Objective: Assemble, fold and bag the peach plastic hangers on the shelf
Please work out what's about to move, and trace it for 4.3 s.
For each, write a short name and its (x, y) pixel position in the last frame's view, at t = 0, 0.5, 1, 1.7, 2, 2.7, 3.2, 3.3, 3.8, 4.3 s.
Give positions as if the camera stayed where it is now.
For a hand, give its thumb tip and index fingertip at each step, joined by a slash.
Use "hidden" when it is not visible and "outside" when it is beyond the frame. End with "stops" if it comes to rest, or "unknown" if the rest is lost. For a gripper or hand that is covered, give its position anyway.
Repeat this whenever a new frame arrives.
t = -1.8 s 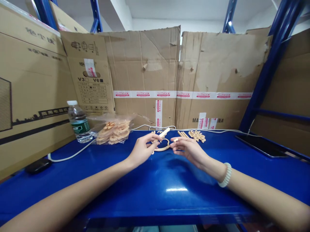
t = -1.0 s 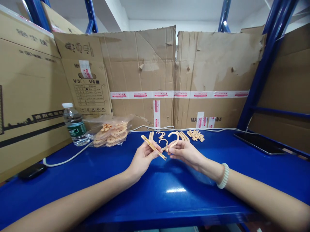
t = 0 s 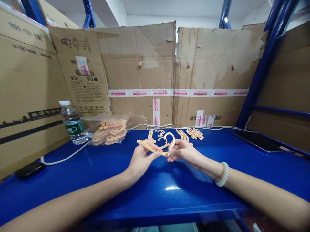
peach plastic hanger arm: (151, 148) (151, 145) (152, 147) (154, 149) (153, 148) (150, 145) (148, 144) (149, 144) (149, 144) (146, 141)
peach plastic hanger hook: (171, 139) (171, 139) (163, 144) (171, 144) (168, 144) (162, 142) (159, 143) (159, 143) (160, 143) (159, 134)
peach plastic hanger arm: (180, 134) (180, 134) (180, 134) (180, 134) (183, 132) (167, 128) (173, 137) (174, 137) (172, 137) (178, 140)
left hand: (163, 152)/(157, 150) (162, 149)/(155, 146) (168, 158)/(160, 148) (170, 157)/(160, 150) (169, 156)/(160, 149) (166, 156)/(155, 148) (166, 156)/(155, 148) (167, 156)/(155, 148) (167, 156)/(156, 146) (162, 149)/(153, 144)
right hand: (165, 153)/(170, 150) (165, 152)/(168, 150) (166, 147)/(167, 151) (181, 139)/(179, 141) (182, 126)/(181, 128) (170, 143)/(170, 138) (168, 153)/(167, 149) (168, 154)/(166, 149) (167, 155)/(166, 150) (168, 148)/(171, 144)

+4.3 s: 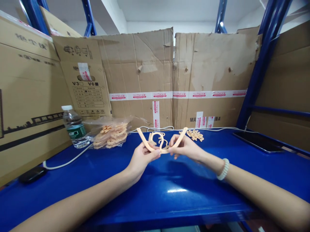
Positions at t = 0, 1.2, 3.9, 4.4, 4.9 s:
peach plastic hanger arm: (146, 144) (156, 153) (154, 153) stops
peach plastic hanger hook: (159, 137) (167, 143) stops
peach plastic hanger arm: (178, 142) (179, 152) hidden hidden (182, 152)
left hand: (162, 151)/(153, 147) (146, 151)/(146, 153) unknown
right hand: (168, 150)/(171, 146) (190, 151)/(190, 151) (171, 149)/(177, 153) (172, 149)/(177, 153) (184, 131)/(184, 133)

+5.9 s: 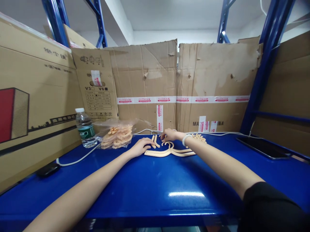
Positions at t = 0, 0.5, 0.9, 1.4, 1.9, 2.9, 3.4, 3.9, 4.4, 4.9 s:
peach plastic hanger arm: (153, 141) (150, 139) (162, 137) (161, 145) (155, 149) (157, 152) (158, 147) (160, 148) (161, 149) (159, 147)
peach plastic hanger hook: (164, 137) (169, 131) (171, 142) (179, 138) (173, 143) (175, 143) (174, 144) (170, 145) (171, 145) (169, 143)
peach plastic hanger arm: (186, 139) (186, 139) (186, 139) (186, 139) (186, 139) (186, 139) (186, 139) (186, 139) (186, 139) (174, 137)
left hand: (151, 146)/(156, 146) (150, 143)/(152, 145) (159, 140)/(161, 141) (170, 154)/(165, 148) (169, 154)/(161, 153) (172, 157)/(162, 158) (172, 157)/(164, 152) (176, 159)/(167, 153) (176, 161)/(169, 154) (174, 156)/(166, 152)
right hand: (164, 141)/(161, 140) (169, 126)/(169, 127) (174, 142)/(173, 141) (172, 149)/(175, 143) (170, 151)/(169, 153) (170, 154)/(175, 155) (169, 154)/(173, 156) (176, 140)/(175, 144) (189, 145)/(184, 147) (184, 133)/(182, 131)

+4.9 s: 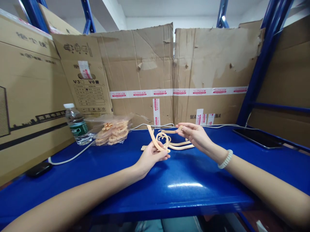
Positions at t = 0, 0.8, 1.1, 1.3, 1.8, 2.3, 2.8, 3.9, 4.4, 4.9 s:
peach plastic hanger hook: (165, 138) (162, 141) (163, 139) (163, 139) (167, 132) (166, 130) (167, 139) stops
peach plastic hanger arm: (170, 131) (175, 134) (175, 135) (175, 134) (179, 133) (182, 139) (179, 144) (180, 144) stops
left hand: (171, 151)/(162, 147) (170, 151)/(162, 145) (171, 152)/(163, 147) (170, 152)/(162, 147) (165, 144)/(158, 142) (149, 138)/(147, 136) (151, 153)/(150, 150) (153, 149)/(155, 146) (151, 143)/(153, 142) (149, 140)/(151, 137)
right hand: (181, 127)/(179, 125) (170, 148)/(168, 140) (171, 150)/(169, 142) (171, 151)/(170, 144) (170, 146)/(172, 141) (187, 140)/(187, 138) (190, 150)/(187, 146) (186, 149)/(183, 142) (191, 138)/(191, 138) (194, 144)/(191, 141)

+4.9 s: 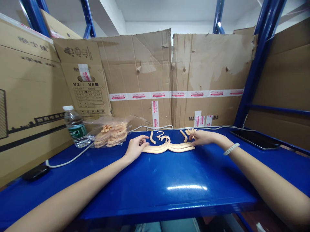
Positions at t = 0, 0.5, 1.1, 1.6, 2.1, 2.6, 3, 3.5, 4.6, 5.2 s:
left hand: (148, 142)/(149, 139) (147, 141)/(149, 140) (146, 140)/(144, 141) (145, 139)/(145, 140) (144, 142)/(144, 141) (142, 143)/(143, 143) (141, 142)/(142, 141) (141, 142)/(142, 141) (148, 132)/(150, 132) (153, 142)/(155, 142)
right hand: (192, 146)/(190, 143) (196, 144)/(194, 146) (197, 145)/(194, 146) (197, 144)/(194, 146) (197, 145)/(194, 146) (196, 144)/(194, 146) (197, 142)/(193, 145) (197, 142)/(193, 145) (163, 131)/(160, 131) (159, 134)/(157, 134)

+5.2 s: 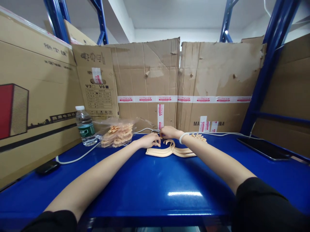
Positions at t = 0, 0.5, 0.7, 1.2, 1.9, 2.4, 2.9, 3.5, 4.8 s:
peach plastic hanger arm: (156, 142) (161, 138) (166, 144) (160, 149) (157, 152) (158, 155) (157, 154) (158, 149) (158, 148)
peach plastic hanger hook: (162, 136) (179, 137) (184, 140) (178, 139) (176, 145) (177, 146) (177, 146) (178, 146) (171, 144)
left hand: (158, 145)/(159, 145) (162, 141)/(164, 143) (169, 151)/(168, 152) (171, 159)/(165, 153) (171, 158)/(163, 157) (171, 161)/(163, 161) (173, 161)/(164, 161) (171, 158)/(163, 151) (172, 158)/(165, 152)
right hand: (164, 137)/(162, 137) (180, 132)/(180, 134) (181, 138)/(181, 139) (178, 148)/(180, 141) (174, 155)/(173, 156) (171, 157)/(176, 157) (171, 159)/(175, 157) (171, 157)/(174, 156) (189, 132)/(188, 131)

